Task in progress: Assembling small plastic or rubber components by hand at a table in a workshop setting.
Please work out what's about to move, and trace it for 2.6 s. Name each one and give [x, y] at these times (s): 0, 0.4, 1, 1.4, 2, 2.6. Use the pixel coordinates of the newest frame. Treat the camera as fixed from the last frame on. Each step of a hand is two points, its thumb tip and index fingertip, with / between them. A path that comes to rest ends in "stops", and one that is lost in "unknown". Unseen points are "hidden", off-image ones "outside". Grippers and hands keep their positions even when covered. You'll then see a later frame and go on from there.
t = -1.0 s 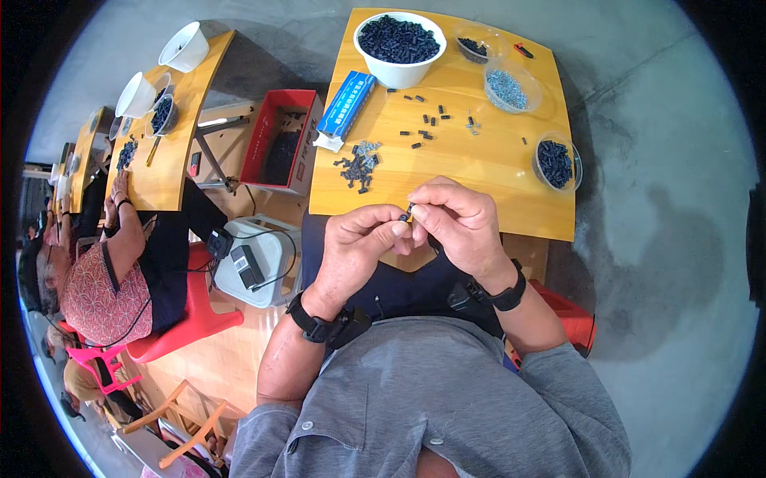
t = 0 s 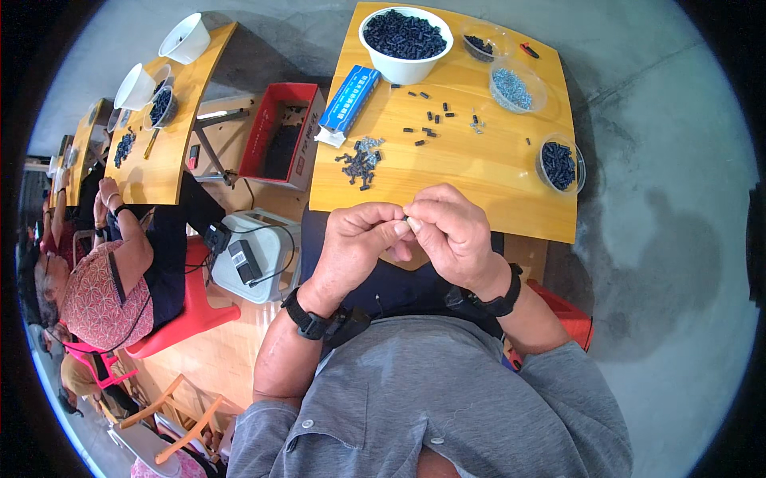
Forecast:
small black plastic component: [405, 219] [415, 211] [416, 223] [419, 232] [413, 226] [417, 219]
left hand: [402, 223]/[410, 219] [410, 220]/[418, 214] [414, 230]/[420, 223] [415, 239]/[428, 234] [411, 234]/[422, 223] [415, 231]/[419, 228]
right hand: [418, 220]/[413, 214] [434, 212]/[425, 216] [425, 192]/[415, 246] [417, 207]/[424, 254] [415, 200]/[422, 248] [425, 191]/[424, 248]

